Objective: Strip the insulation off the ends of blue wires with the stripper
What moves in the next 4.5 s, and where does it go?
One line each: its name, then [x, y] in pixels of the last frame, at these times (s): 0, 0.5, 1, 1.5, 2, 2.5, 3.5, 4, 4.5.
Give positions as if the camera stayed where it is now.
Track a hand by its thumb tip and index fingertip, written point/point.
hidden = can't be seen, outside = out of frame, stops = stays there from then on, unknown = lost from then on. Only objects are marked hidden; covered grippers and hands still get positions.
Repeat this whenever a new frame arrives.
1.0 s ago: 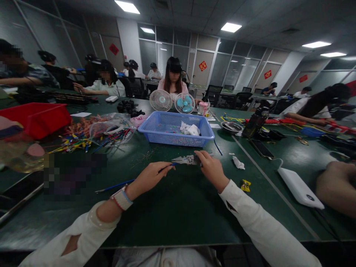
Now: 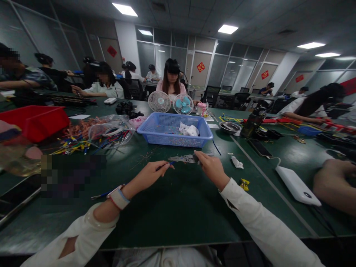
blue wire: [136, 182] [141, 181] [142, 193] [150, 196] [163, 198] [160, 201] [160, 204] [159, 204] [165, 207]
left hand: [170, 165]/[173, 169] [172, 168]/[175, 172] [175, 176]/[174, 179] [181, 176]/[175, 176] [182, 178]/[177, 177] [181, 180]/[179, 180] [181, 181]/[180, 179] [179, 177]/[181, 180] [182, 179]/[182, 181]
right hand: [204, 162]/[194, 152] [204, 160]/[195, 151] [203, 160]/[194, 147] [208, 162]/[197, 144] [201, 167]/[193, 146] [201, 164]/[194, 150] [201, 162]/[198, 160] [201, 163]/[195, 156] [199, 168]/[190, 153]

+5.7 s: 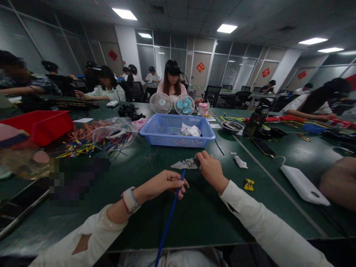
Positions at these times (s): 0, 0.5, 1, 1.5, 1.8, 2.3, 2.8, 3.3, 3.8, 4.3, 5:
blue wire: [172, 210] [166, 209] [160, 211] [161, 210] [171, 207] [171, 207] [171, 205] [166, 210] [162, 209] [154, 210] [163, 206]
right hand: [203, 163]/[197, 158] [207, 164]/[192, 153] [205, 164]/[196, 159] [205, 167]/[192, 155] [200, 168]/[191, 152] [201, 169]/[192, 161] [197, 167]/[190, 165] [206, 164]/[193, 152] [205, 164]/[193, 153] [206, 167]/[194, 159] [203, 168]/[193, 153]

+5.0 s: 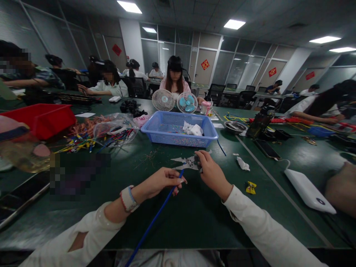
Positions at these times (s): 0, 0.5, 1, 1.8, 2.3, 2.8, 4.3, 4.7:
blue wire: [162, 206] [171, 209] [170, 209] [168, 210] [166, 212] [167, 211] [160, 195] [144, 185]
metal wire stripper with gray handles: [195, 162] [193, 163] [195, 164] [197, 164] [197, 163] [199, 165] [209, 138] [209, 141]
left hand: [185, 183]/[186, 183] [187, 184]/[186, 183] [188, 187]/[186, 186] [186, 189]/[188, 190] [186, 189]/[189, 190] [186, 190]/[189, 192] [174, 163]/[178, 164] [170, 152]/[175, 153]
right hand: [205, 168]/[195, 153] [201, 164]/[196, 158] [204, 163]/[198, 160] [205, 162]/[197, 158] [206, 164]/[194, 155] [206, 163]/[198, 158] [206, 139]/[201, 143] [207, 143]/[201, 144]

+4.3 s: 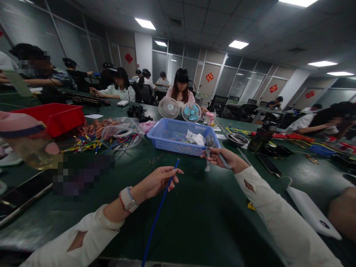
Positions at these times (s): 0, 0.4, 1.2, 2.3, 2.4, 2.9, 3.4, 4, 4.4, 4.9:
blue wire: [162, 203] [148, 192] [148, 184] [144, 189] [144, 189] [145, 189] [145, 188] [145, 184] [144, 181] [151, 177]
metal wire stripper with gray handles: [212, 149] [212, 152] [208, 162] [202, 170] [202, 170] [202, 174] [202, 180] [198, 182] [202, 180] [213, 179]
left hand: [179, 172]/[181, 173] [176, 160]/[180, 162] [180, 169]/[181, 169] [181, 176]/[183, 178] [181, 175]/[183, 178] [180, 176]/[184, 177] [181, 176]/[184, 179] [178, 172]/[181, 173] [178, 172]/[179, 174] [175, 171]/[177, 171]
right hand: [210, 150]/[204, 153] [210, 153]/[204, 154] [211, 171]/[206, 156] [211, 176]/[203, 164] [210, 176]/[203, 164] [202, 178]/[203, 181] [198, 189]/[200, 196] [194, 188]/[190, 192] [200, 189]/[196, 190] [211, 189]/[212, 188]

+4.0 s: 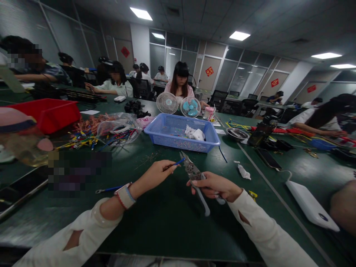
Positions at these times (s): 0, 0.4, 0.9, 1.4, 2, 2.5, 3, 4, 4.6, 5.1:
blue wire: [142, 179] [141, 176] [148, 172] [151, 171] [151, 172] [151, 173] [150, 173] [148, 172] [148, 173] [146, 177]
metal wire stripper with gray handles: [196, 177] [201, 175] [211, 174] [203, 162] [199, 163] [198, 164] [199, 166] [199, 167] [200, 166] [203, 165]
right hand: [192, 182]/[188, 187] [198, 184]/[195, 184] [209, 183]/[210, 183] [210, 167]/[200, 151] [210, 168]/[199, 148] [209, 168]/[197, 152] [208, 166]/[199, 158] [208, 171]/[200, 166] [209, 168]/[201, 161] [214, 165]/[204, 158]

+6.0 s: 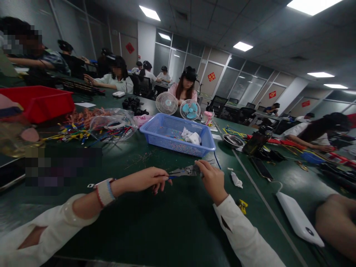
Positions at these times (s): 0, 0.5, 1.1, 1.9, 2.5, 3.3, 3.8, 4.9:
blue wire: [135, 182] [140, 202] [160, 211] [160, 214] [159, 207] [157, 205] [154, 204] [152, 204]
metal wire stripper with gray handles: [194, 171] [193, 169] [189, 170] [192, 173] [206, 153] [206, 150] [199, 162] [199, 176]
left hand: [171, 179]/[172, 185] [177, 187]/[175, 191] [178, 193]/[175, 194] [177, 196]/[173, 196] [174, 189]/[175, 191] [172, 183]/[169, 185] [172, 183]/[166, 182] [172, 187]/[174, 185]
right hand: [206, 171]/[195, 162] [205, 175]/[195, 159] [198, 173]/[191, 161] [199, 172]/[194, 169] [206, 162]/[206, 159] [203, 153]/[199, 153] [203, 169]/[197, 156] [198, 177]/[194, 175]

